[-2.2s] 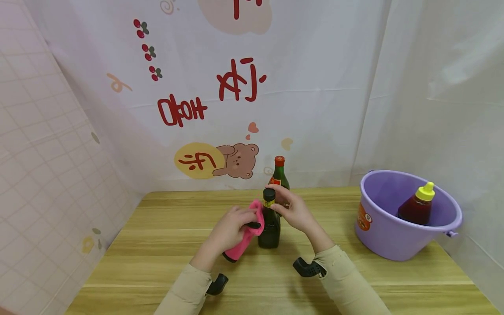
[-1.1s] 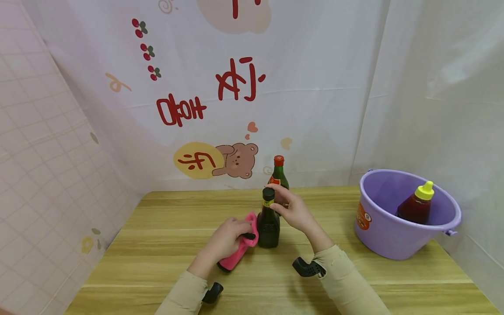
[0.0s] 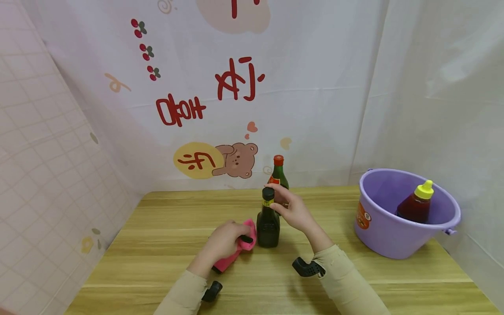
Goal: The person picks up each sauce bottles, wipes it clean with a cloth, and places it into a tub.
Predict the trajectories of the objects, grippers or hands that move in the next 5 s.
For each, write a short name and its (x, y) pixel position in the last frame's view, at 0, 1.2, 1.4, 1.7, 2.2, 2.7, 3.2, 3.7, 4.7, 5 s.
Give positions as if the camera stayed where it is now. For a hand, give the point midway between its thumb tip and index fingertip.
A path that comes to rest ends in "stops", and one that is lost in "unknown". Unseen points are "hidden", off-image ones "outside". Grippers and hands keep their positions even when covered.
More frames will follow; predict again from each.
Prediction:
pink cloth with black trim: (238, 249) (248, 221) (247, 222) (249, 223) (249, 226) (248, 232) (246, 236) (244, 240) (241, 246) (240, 249)
left hand: (243, 242) (255, 207) (255, 208) (257, 210) (258, 214) (257, 222) (254, 226) (253, 230) (248, 236) (247, 240)

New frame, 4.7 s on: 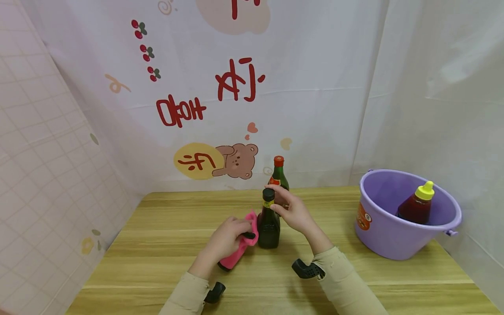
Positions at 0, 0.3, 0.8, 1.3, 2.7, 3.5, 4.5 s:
pink cloth with black trim: (241, 247) (240, 250) (240, 251) (238, 251) (234, 231) (248, 223) (246, 232)
left hand: (248, 237) (248, 241) (249, 245) (246, 244) (242, 221) (255, 210) (255, 222)

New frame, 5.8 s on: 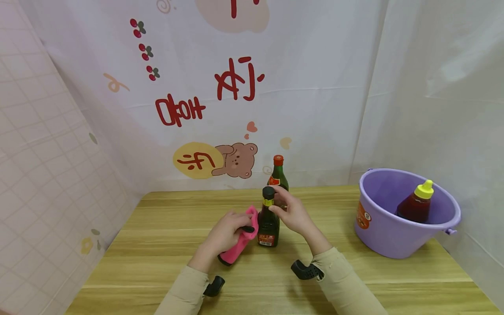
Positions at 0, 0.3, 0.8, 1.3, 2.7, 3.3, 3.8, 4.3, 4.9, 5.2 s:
pink cloth with black trim: (242, 242) (240, 245) (240, 249) (236, 245) (249, 222) (248, 226) (247, 231) (245, 235) (243, 239) (242, 241)
left hand: (247, 231) (247, 235) (250, 242) (244, 239) (255, 209) (256, 215) (255, 220) (253, 224) (248, 228) (248, 229)

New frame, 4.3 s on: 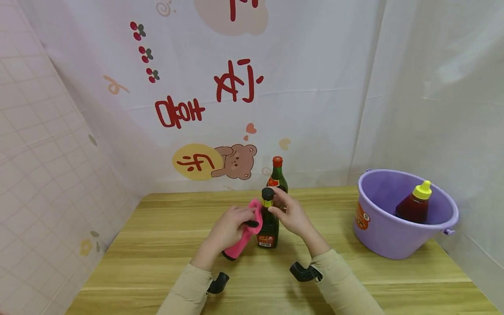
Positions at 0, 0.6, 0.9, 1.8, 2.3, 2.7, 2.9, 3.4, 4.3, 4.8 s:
pink cloth with black trim: (245, 236) (243, 240) (242, 242) (239, 250) (239, 252) (238, 253) (237, 253) (231, 250) (230, 246) (232, 245)
left hand: (252, 225) (248, 229) (247, 230) (248, 242) (250, 245) (247, 248) (244, 248) (237, 242) (236, 237) (237, 235)

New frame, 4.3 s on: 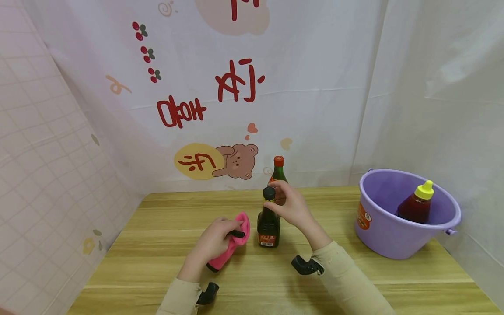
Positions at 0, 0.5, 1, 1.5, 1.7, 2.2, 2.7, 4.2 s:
pink cloth with black trim: (232, 245) (233, 244) (234, 243) (242, 241) (245, 241) stops
dark sauce bottle with black cap: (269, 224) (269, 224) (273, 224) (297, 207) (309, 196) (343, 171) (386, 156) (385, 192)
left hand: (237, 236) (238, 235) (240, 233) (248, 231) stops
right hand: (267, 196) (267, 197) (274, 197) (303, 177) (317, 166) (359, 134) (408, 115) (398, 166)

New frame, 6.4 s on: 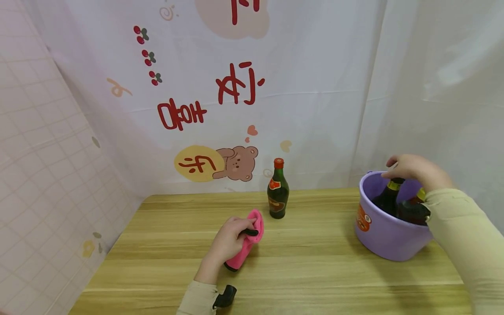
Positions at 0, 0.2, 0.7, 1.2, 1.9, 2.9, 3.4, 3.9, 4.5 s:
right hand: (389, 172) (377, 167) (355, 169) (339, 172) (314, 175) (283, 166) (279, 168) (277, 170) (275, 176)

